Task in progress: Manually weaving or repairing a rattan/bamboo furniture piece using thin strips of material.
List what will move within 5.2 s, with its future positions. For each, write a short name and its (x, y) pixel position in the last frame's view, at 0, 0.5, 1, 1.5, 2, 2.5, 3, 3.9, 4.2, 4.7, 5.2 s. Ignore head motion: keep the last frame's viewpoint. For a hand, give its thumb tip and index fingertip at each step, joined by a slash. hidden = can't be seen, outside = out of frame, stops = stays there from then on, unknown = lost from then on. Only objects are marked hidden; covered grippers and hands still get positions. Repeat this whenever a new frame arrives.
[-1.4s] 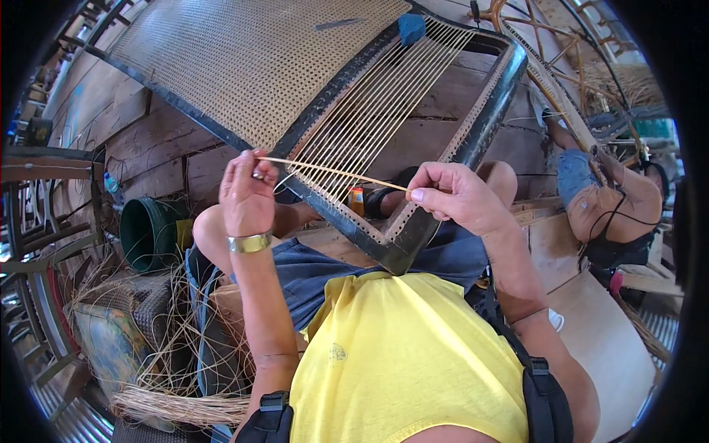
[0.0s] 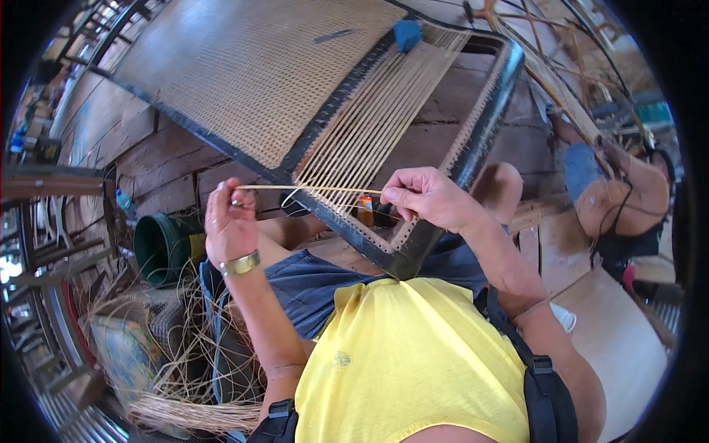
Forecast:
thin rattan strip: (310, 188) (333, 149) (338, 191) (338, 193) (365, 189) (364, 186) (385, 168) (470, 84) (467, 64) (430, 77) (188, 304)
left hand: (220, 187)/(225, 187) (249, 177)/(252, 176) (328, 191)/(324, 185) (336, 198)/(309, 172) (326, 179)/(329, 170) (350, 187)/(351, 180) (375, 165)/(377, 158) (449, 51)/(443, 58) (448, 41)/(451, 51) (389, 29)/(395, 27) (48, 252)/(52, 247)
right hand: (385, 193)/(382, 201) (389, 196)/(377, 195) (350, 195)/(346, 191) (350, 189)/(354, 205) (401, 203)/(399, 206) (375, 190)/(373, 187) (393, 174)/(390, 172) (472, 90)/(469, 91) (473, 68)/(473, 69) (463, 89)/(469, 82) (445, 173)/(441, 160)

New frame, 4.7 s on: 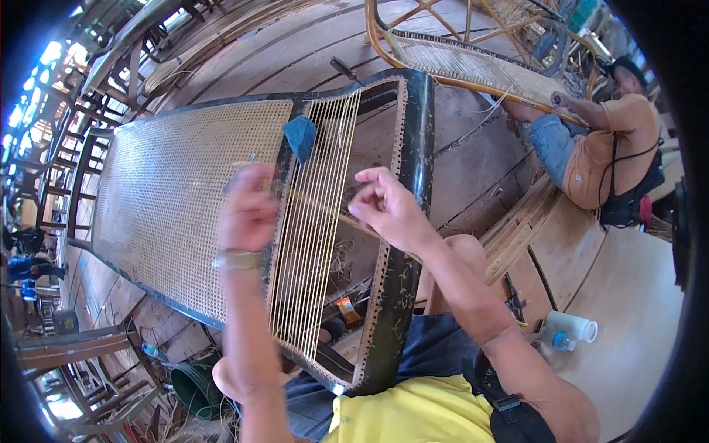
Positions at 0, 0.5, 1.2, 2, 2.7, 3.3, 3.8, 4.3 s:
thin rattan strip: (319, 207) (233, 432) (230, 394) (230, 330) (174, 352) (288, 191) (341, 169) (344, 160)
left hand: (252, 181)/(261, 166) (112, 424)/(113, 419) (125, 434)/(122, 429) (198, 324)/(199, 322) (161, 400)/(159, 396) (277, 225)/(279, 218) (348, 177)/(349, 177) (345, 178)/(346, 174)
right hand: (362, 195)/(366, 179) (373, 309)/(367, 294) (303, 435)/(284, 420) (279, 324)/(273, 319) (183, 328)/(188, 325) (307, 178)/(308, 172) (340, 164)/(342, 162) (340, 149)/(346, 154)

